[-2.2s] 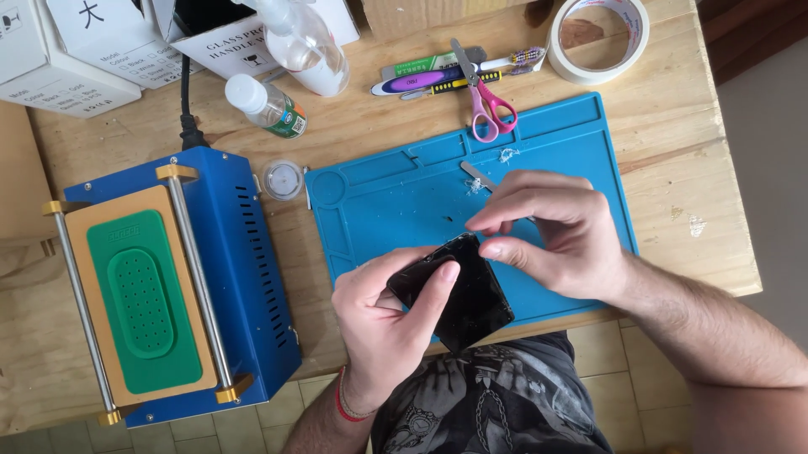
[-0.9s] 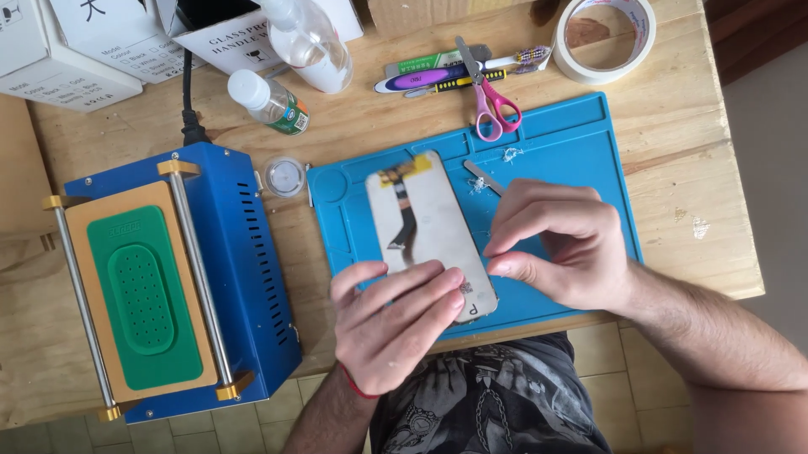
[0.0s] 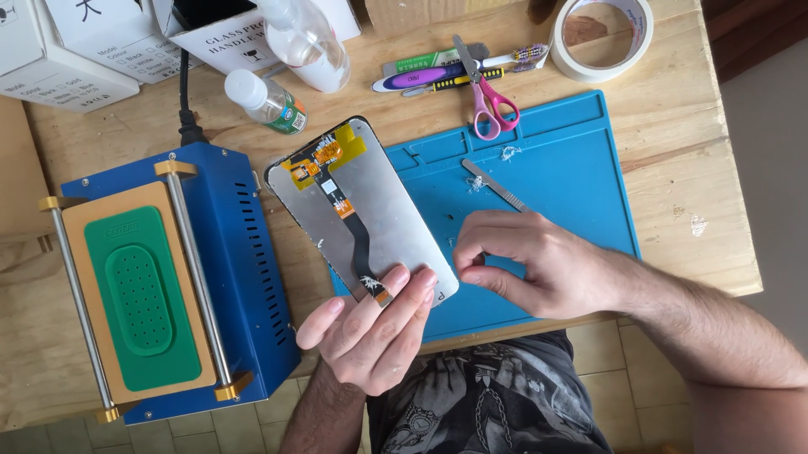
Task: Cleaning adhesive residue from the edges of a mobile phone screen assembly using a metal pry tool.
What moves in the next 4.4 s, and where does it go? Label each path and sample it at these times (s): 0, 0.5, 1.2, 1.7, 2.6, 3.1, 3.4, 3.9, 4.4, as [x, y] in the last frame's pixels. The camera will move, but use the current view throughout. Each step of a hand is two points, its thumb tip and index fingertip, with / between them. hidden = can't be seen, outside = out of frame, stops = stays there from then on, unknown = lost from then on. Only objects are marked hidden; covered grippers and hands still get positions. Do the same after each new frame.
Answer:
phone screen assembly: [361, 217] [364, 221] [400, 214] [383, 208] [345, 215] [373, 218] [380, 217] [398, 203] [370, 208]
left hand: [419, 289]/[429, 298] [410, 291]/[417, 308] [442, 267]/[446, 293] [430, 288]/[442, 281] [390, 284]/[399, 301] [417, 276]/[427, 297] [417, 270]/[432, 296] [434, 273]/[443, 282] [408, 270]/[417, 284]
right hand: [466, 276]/[468, 279] [461, 254]/[439, 246] [469, 277]/[464, 290] [464, 254]/[461, 263] [455, 252]/[477, 258] [460, 291]/[451, 294] [460, 288]/[452, 292] [462, 252]/[457, 259] [470, 240]/[451, 251]

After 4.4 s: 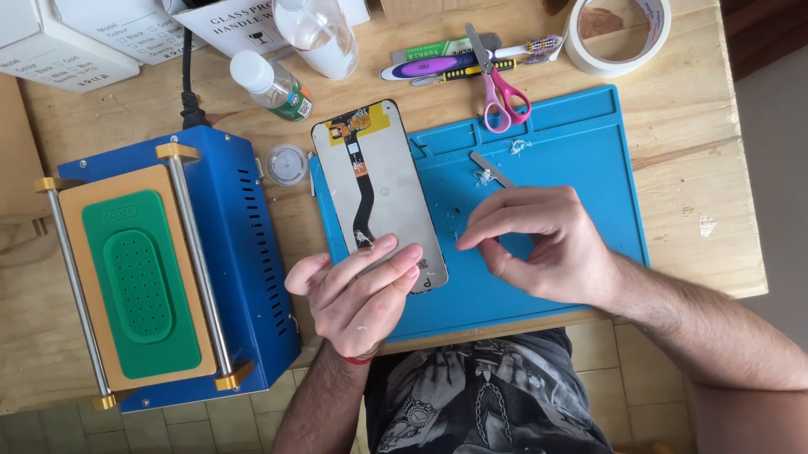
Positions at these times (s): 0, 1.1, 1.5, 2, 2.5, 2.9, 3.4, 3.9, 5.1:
phone screen assembly: [377, 198] [385, 205] [399, 212] [408, 213] [386, 204] [385, 205] [385, 205] [391, 205] [399, 204]
left hand: [414, 262]/[422, 277] [422, 269]/[431, 281] [426, 276]/[439, 284] [430, 276]/[445, 286] [433, 279]/[441, 284] [434, 281]/[441, 287] [433, 283]/[439, 288] [433, 277]/[441, 282] [441, 283]/[444, 286]
right hand: [478, 233]/[459, 244] [474, 290]/[461, 300] [464, 277]/[466, 273] [472, 282]/[475, 285] [471, 268]/[447, 273] [470, 281]/[452, 272] [470, 282]/[456, 274] [474, 283]/[462, 271] [480, 264]/[468, 263]

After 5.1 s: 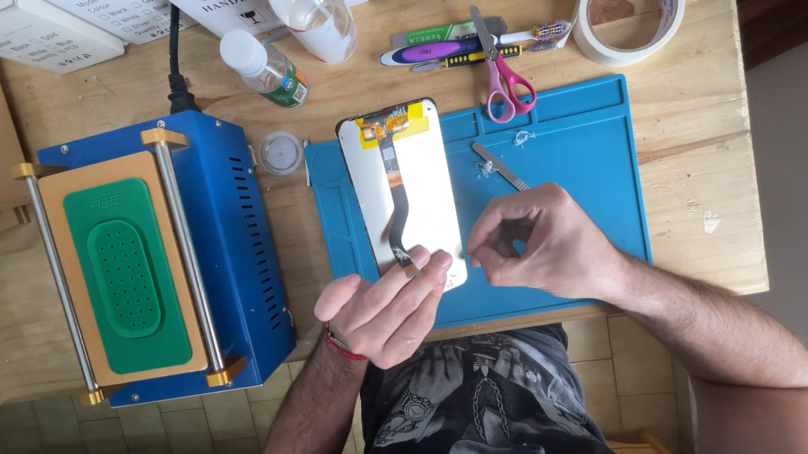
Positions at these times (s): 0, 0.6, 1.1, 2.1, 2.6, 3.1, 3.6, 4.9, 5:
phone screen assembly: [400, 195] [417, 218] [441, 248] [438, 233] [355, 274] [389, 239] [396, 242] [418, 247] [418, 246]
metal scalpel-like pry tool: [505, 172] [505, 172] [505, 172] [505, 172] [505, 172] [517, 171] [569, 126] [468, 213] [468, 210]
left hand: [443, 278]/[446, 281] [427, 292]/[433, 300] [412, 229]/[383, 183] [439, 237]/[428, 195] [314, 227]/[349, 249] [310, 216]/[401, 168] [420, 243]/[409, 206] [447, 236]/[419, 197] [446, 237]/[418, 199]
right hand: [482, 258]/[470, 257] [520, 190]/[521, 235] [478, 260]/[469, 240] [459, 241]/[453, 225] [507, 181]/[531, 172] [531, 181]/[531, 174] [578, 124]/[588, 103] [465, 247]/[458, 242] [464, 246]/[458, 242]

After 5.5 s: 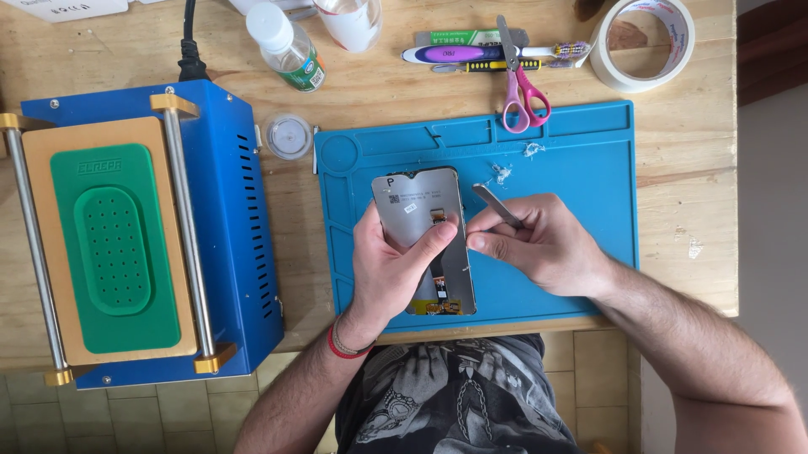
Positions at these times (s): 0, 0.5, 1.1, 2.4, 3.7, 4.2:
phone screen assembly: [427, 241] [432, 275] [412, 253] [444, 270] stops
metal scalpel-like pry tool: [501, 209] [547, 202] [558, 172] [577, 163] [538, 146] [538, 148]
left hand: [459, 233]/[433, 194] [455, 290]/[455, 306] [445, 244]/[438, 260] [462, 239]/[435, 226] [465, 231]/[439, 225] [462, 230]/[435, 222]
right hand: [472, 244]/[462, 242] [496, 237]/[494, 227] [537, 191]/[507, 208] [510, 203]/[515, 197] [490, 200]/[496, 198] [487, 200]/[493, 198]

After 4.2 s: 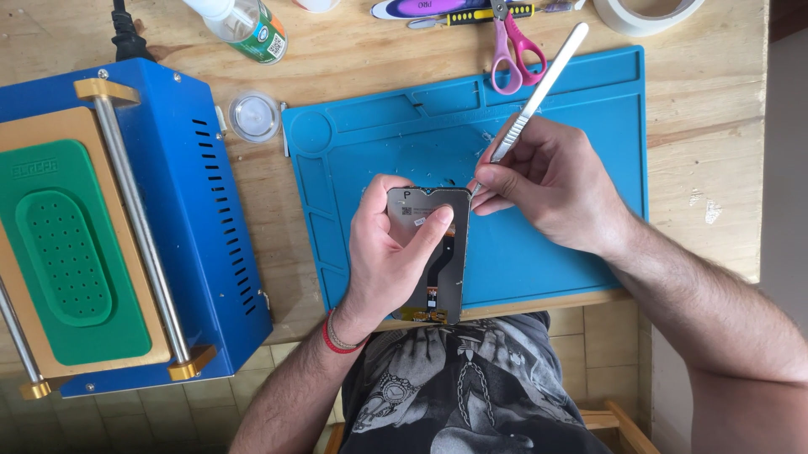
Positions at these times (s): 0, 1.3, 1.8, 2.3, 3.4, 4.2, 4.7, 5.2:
phone screen assembly: [425, 255] [423, 251] [425, 251] [428, 255] [425, 255] [424, 255] [424, 253] [437, 233]
metal scalpel-like pry tool: [529, 111] [547, 113] [548, 115] [552, 123] [548, 123] [544, 122] [543, 122] [586, 107]
left hand: [447, 211]/[419, 204] [441, 203]/[413, 194] [442, 204]/[414, 197] [454, 199]/[430, 188] [444, 201]/[416, 198] [445, 201]/[415, 196] [441, 199]/[411, 196] [415, 207]/[402, 173]
right hand: [474, 175]/[482, 172] [481, 159]/[489, 159] [480, 164]/[489, 164] [479, 165]/[486, 165] [478, 167]/[486, 167] [478, 170]/[486, 169] [476, 172]/[481, 169] [514, 131]/[503, 138]

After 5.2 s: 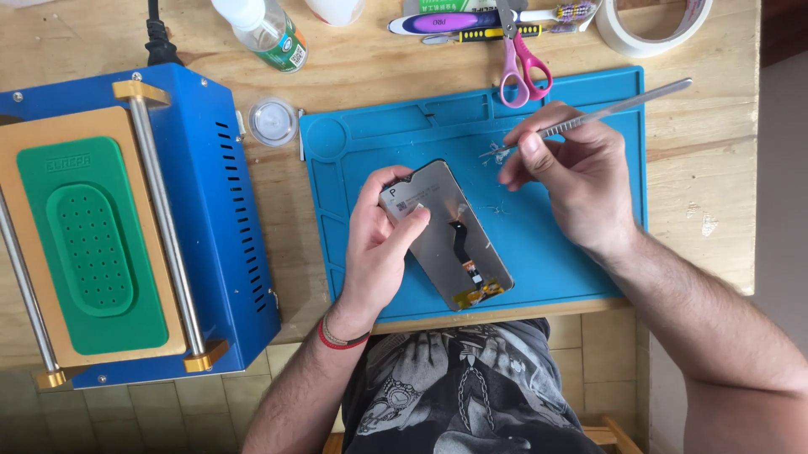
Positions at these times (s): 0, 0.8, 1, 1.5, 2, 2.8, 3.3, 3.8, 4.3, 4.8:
phone screen assembly: [446, 235] [467, 195] [471, 192] [468, 214] [480, 197] [473, 178] [493, 174] [462, 201] [432, 222] [434, 220]
metal scalpel-like pry tool: [591, 117] [531, 173] [538, 171] [525, 184] [559, 179] [554, 155] [576, 154] [545, 158] [552, 136] [545, 234]
left hand: [425, 209]/[413, 176] [361, 189]/[373, 172] [369, 194]/[359, 141] [344, 175]/[360, 138] [358, 339]/[330, 346] [116, 360]/[126, 337] outside [459, 193]/[356, 130] [443, 164]/[433, 134] [451, 146]/[437, 130]
right hand: [523, 138]/[512, 145] [492, 183]/[492, 171] [495, 181]/[494, 168] [486, 202]/[481, 183] [504, 187]/[506, 167] [500, 160]/[502, 141] [519, 152]/[523, 139] [486, 164]/[490, 152] [542, 145]/[508, 94] [474, 178]/[483, 183]

